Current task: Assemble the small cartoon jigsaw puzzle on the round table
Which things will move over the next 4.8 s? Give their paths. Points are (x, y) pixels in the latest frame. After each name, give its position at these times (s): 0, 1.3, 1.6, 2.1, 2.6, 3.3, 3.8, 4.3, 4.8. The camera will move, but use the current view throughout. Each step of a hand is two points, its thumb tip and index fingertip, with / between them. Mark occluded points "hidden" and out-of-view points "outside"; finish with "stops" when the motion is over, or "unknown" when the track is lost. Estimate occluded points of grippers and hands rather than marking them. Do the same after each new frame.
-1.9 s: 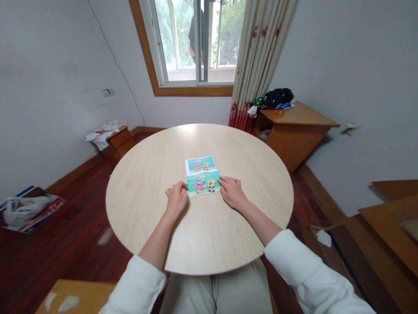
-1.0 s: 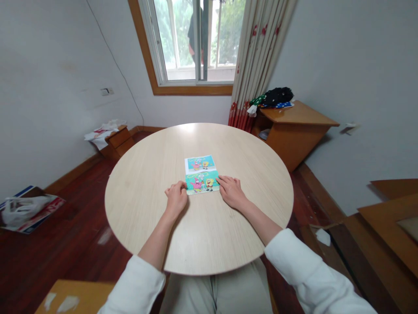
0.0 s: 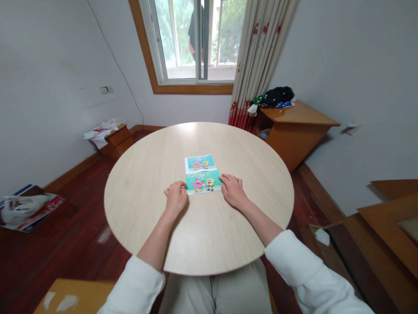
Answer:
left hand: (181, 190)/(188, 188) (180, 190)/(187, 188) (180, 190)/(187, 188) (180, 190)/(187, 188) (180, 190)/(187, 188) (186, 192)/(193, 186) (200, 200)/(199, 190) (199, 197)/(198, 190) (200, 195)/(199, 191)
right hand: (223, 183)/(217, 179) (226, 183)/(220, 180) (226, 183)/(219, 180) (223, 184)/(217, 177) (219, 171)/(213, 167) (214, 166)/(209, 164) (219, 182)/(213, 178) (217, 189)/(212, 184) (216, 186)/(212, 184)

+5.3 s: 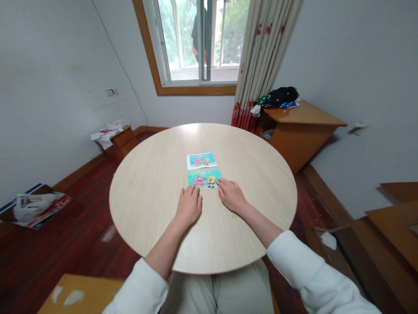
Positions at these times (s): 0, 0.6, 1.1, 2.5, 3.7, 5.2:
left hand: (200, 196)/(200, 190) (198, 195)/(199, 189) (191, 194)/(194, 194) (189, 194)/(191, 192) (189, 194)/(191, 191) (185, 197)/(190, 202)
right hand: (219, 187)/(215, 182) (220, 187)/(215, 181) (223, 187)/(218, 187) (225, 186)/(220, 182) (224, 186)/(219, 183) (224, 187)/(225, 194)

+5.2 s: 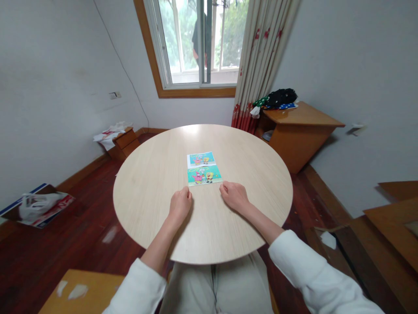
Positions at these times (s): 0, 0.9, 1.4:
left hand: (185, 194)/(190, 199) (198, 197)/(184, 187) (199, 200)/(185, 190)
right hand: (222, 185)/(223, 192) (214, 194)/(223, 179) (214, 195)/(224, 182)

